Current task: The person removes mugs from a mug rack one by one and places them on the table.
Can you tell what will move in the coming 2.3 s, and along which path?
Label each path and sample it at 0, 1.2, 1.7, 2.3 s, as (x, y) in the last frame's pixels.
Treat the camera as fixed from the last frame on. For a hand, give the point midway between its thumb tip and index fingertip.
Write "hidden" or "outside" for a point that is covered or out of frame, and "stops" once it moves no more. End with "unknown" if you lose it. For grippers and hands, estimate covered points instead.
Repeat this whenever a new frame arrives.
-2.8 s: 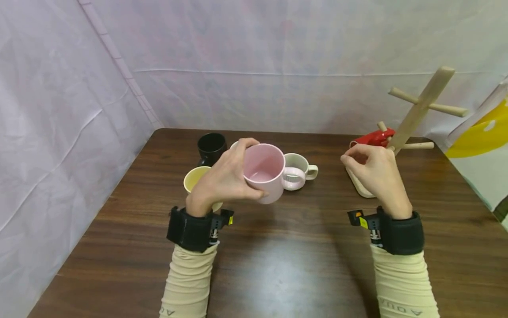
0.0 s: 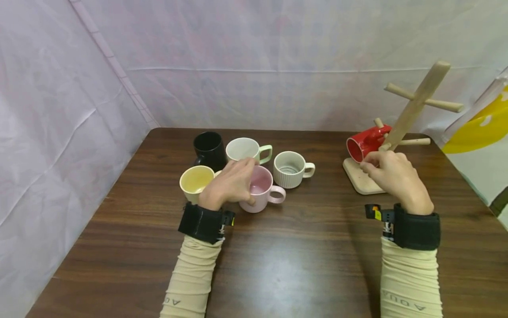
left hand: (254, 183) (255, 180) (264, 173) unknown

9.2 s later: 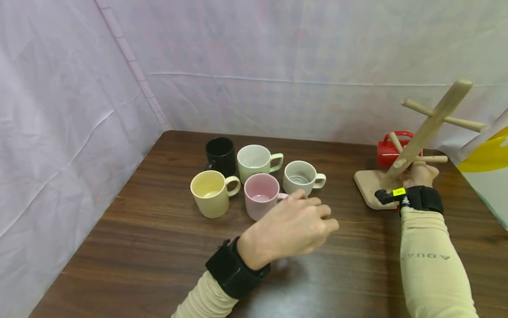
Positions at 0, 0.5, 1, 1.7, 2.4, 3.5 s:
red mug with white inside: hidden hidden (427, 161) (433, 165) (442, 171) (451, 184)

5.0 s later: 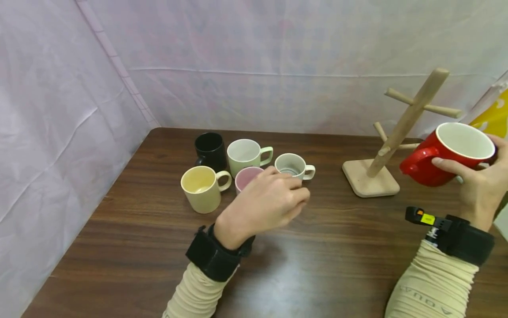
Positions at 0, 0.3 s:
red mug with white inside: (447, 155) (438, 149)
left hand: (300, 201) (292, 194)
right hand: (456, 144) (448, 137)

